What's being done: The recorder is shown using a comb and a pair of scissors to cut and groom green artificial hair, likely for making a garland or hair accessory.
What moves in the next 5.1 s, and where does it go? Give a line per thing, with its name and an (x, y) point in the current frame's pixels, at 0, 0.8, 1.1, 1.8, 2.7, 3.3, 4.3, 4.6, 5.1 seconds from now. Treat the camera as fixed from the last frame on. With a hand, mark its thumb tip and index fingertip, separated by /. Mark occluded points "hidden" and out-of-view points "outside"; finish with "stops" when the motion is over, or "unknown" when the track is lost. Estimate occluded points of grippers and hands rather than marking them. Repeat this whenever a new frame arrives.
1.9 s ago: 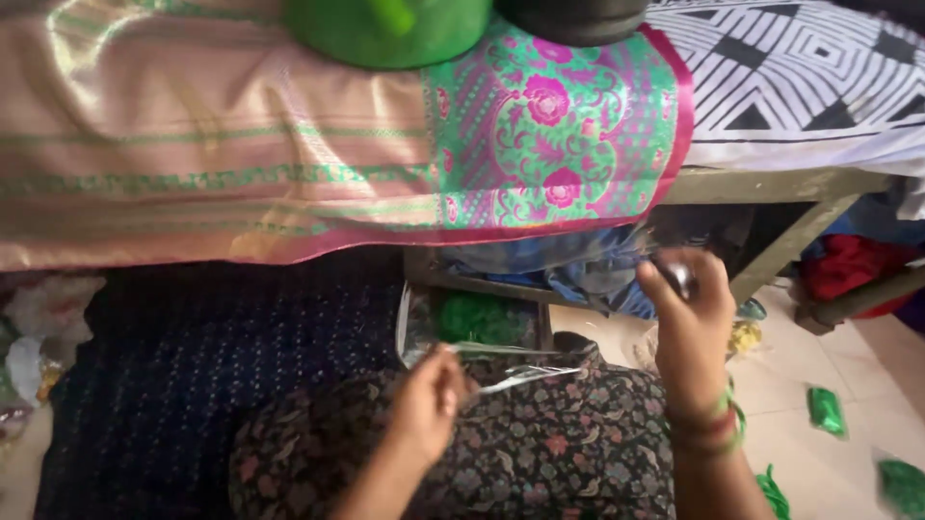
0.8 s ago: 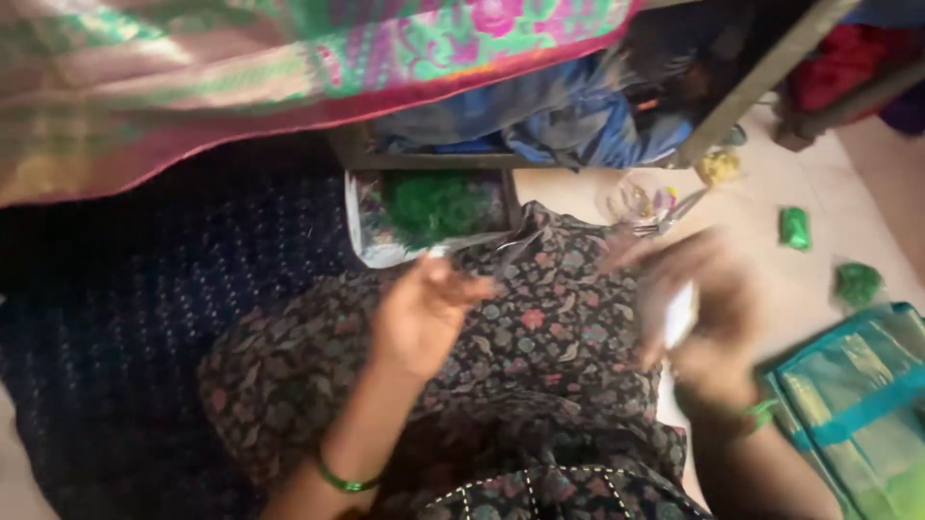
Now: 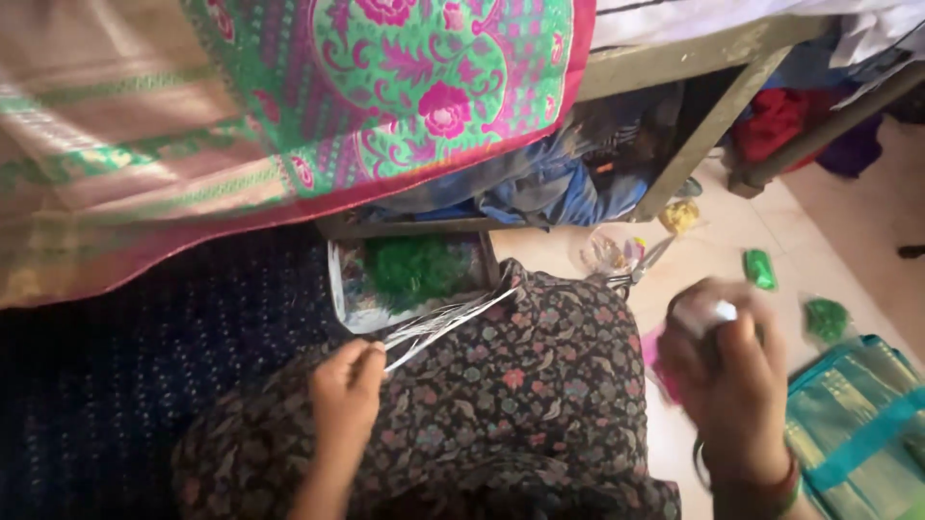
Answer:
black-handled scissors: (646, 263) (646, 263) (646, 263) (646, 263) (660, 305) (723, 305) (506, 343) (504, 342) (595, 323)
small white thread spool: (708, 315) (601, 163) stops
bunch of silver threads: (434, 325) (464, 344) (513, 376) (580, 367) (529, 330) (441, 285) (448, 305) (446, 306) (444, 289)
left hand: (377, 342)/(384, 358) (419, 352)/(427, 375) (502, 377)/(506, 395) (556, 366)/(556, 370) (518, 332)/(524, 344) (423, 291)/(443, 301) (428, 296)/(437, 294) (419, 295)/(429, 308) (387, 258)/(407, 273)
right hand: (729, 314)/(684, 306) (532, 309)/(516, 259) (503, 380)/(499, 351) (694, 323)/(661, 324) (638, 330)/(656, 337) (672, 344)/(680, 347) (520, 397)/(525, 356) (517, 392)/(528, 372) (588, 376)/(615, 352)

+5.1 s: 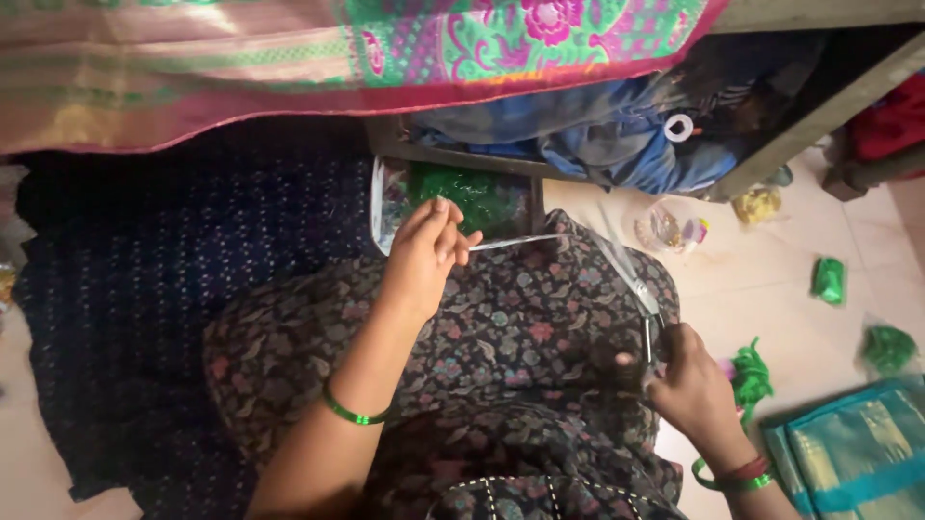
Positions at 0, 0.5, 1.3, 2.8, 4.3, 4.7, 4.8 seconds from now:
black-handled scissors: (645, 306) (619, 297) (644, 259) (571, 345) stops
bunch of silver threads: (491, 244) (526, 252) (560, 255) outside stops
left hand: (439, 201)/(457, 220) (488, 211)/(505, 234) (510, 234)/(525, 259) outside unknown
right hand: (627, 360)/(660, 340) (596, 348)/(647, 332) (616, 310)/(655, 300) unknown

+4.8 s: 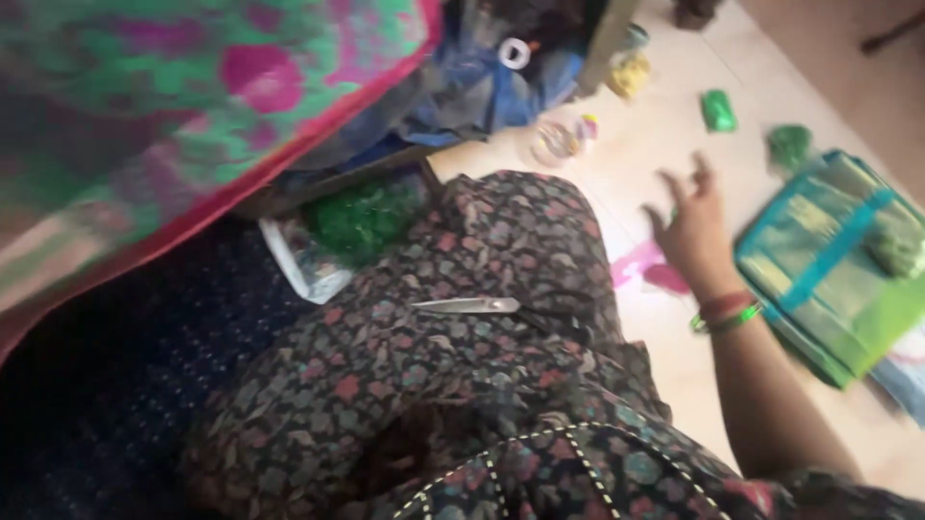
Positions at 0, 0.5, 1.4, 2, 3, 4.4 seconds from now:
green fibre bundle: (679, 239) (660, 207) (591, 180) (405, 323) (336, 368) (360, 330)
green fibre bundle: hidden hidden hidden hidden (430, 224) (600, 281)
right hand: (641, 210)/(657, 172) (651, 242)/(664, 226) (620, 181)/(612, 148) (446, 277)/(434, 260) (451, 209)/(434, 192) (481, 268)/(471, 250)

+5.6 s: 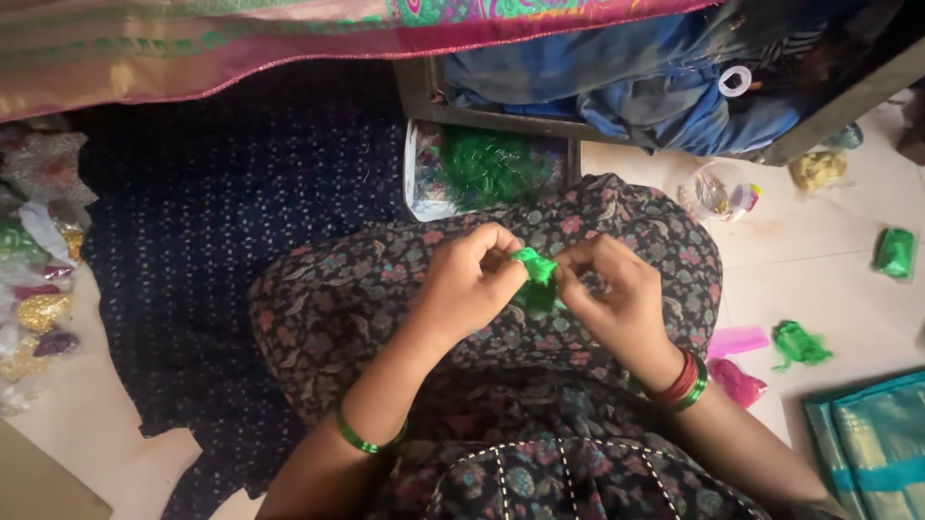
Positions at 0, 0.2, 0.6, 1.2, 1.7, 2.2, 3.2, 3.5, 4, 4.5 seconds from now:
green fibre bundle: (535, 272) (528, 266) (537, 265) (544, 255) (552, 269) (528, 264) (518, 248) (500, 244) (535, 255) (530, 264)
left hand: (522, 266)/(519, 256) (521, 261)/(515, 257) (515, 258)/(514, 255) (526, 257)/(531, 255) (525, 268)/(530, 240) (487, 245)/(505, 249) (448, 244)/(465, 236) (464, 250)/(482, 256) (523, 273)/(531, 250) (466, 243)/(480, 273)
right hand: (562, 274)/(566, 264) (555, 273)/(551, 249) (569, 273)/(573, 259) (583, 271)/(575, 247) (581, 266)/(581, 247) (570, 283)/(559, 259) (683, 224)/(665, 223) (615, 248)/(623, 212) (581, 243)/(575, 238) (602, 218)/(593, 218)

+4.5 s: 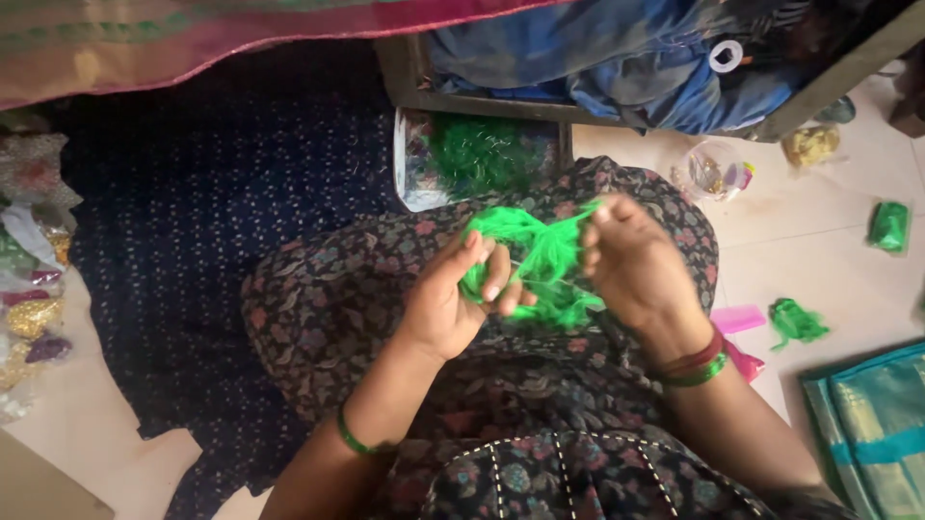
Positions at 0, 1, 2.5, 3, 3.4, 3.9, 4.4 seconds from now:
black-handled scissors: (596, 305) (643, 332) hidden (584, 293) stops
green fibre bundle: (535, 257) (479, 256) (481, 201) (781, 166) (576, 252) (526, 243) (514, 267)
left hand: (469, 237)/(484, 267) (463, 222)/(489, 207) (453, 199)/(487, 149) (320, 196)/(320, 179) (557, 290)/(577, 234) (398, 259)/(387, 216) (537, 258)/(574, 263)
right hand: (608, 210)/(599, 210) (697, 390)/(682, 353) (507, 304)/(512, 240) (797, 181)/(814, 160) (560, 300)/(543, 261) (703, 222)/(692, 213) (667, 221)/(663, 196)

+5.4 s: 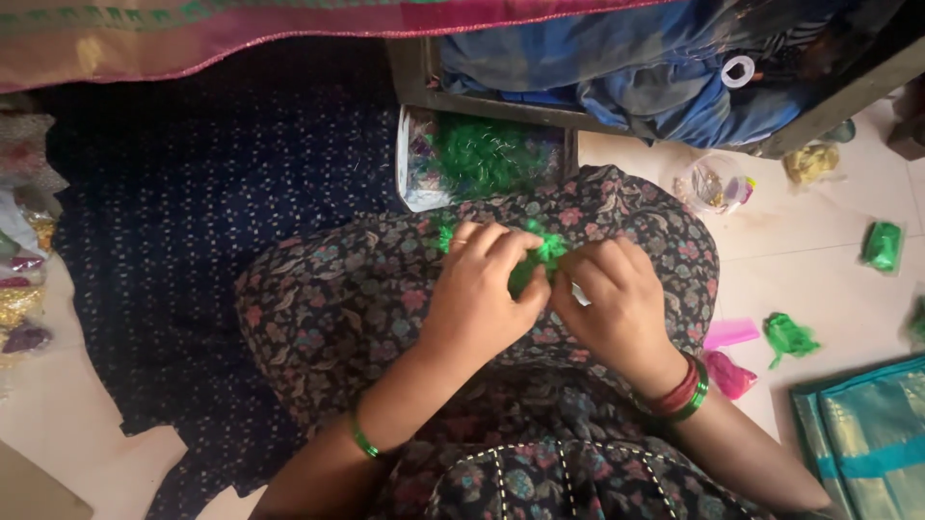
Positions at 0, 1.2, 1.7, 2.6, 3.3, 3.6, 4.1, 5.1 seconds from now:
green fibre bundle: (532, 248) (569, 246) (563, 260) (562, 258) (555, 248) (618, 248) (590, 257) (582, 248)
left hand: (540, 271)/(534, 244) (549, 248)/(537, 231) (556, 267)/(545, 252) (548, 262)/(534, 254) (539, 257)/(538, 226) (576, 305)/(589, 267) (497, 260)/(501, 235) (388, 257)/(394, 225)
right hand: (560, 274)/(564, 265) (603, 265)/(613, 254) (587, 271)/(593, 251) (594, 269)/(596, 245) (589, 264)/(591, 242) (637, 238)/(611, 231) (762, 253)/(738, 277) (792, 246)/(768, 283)

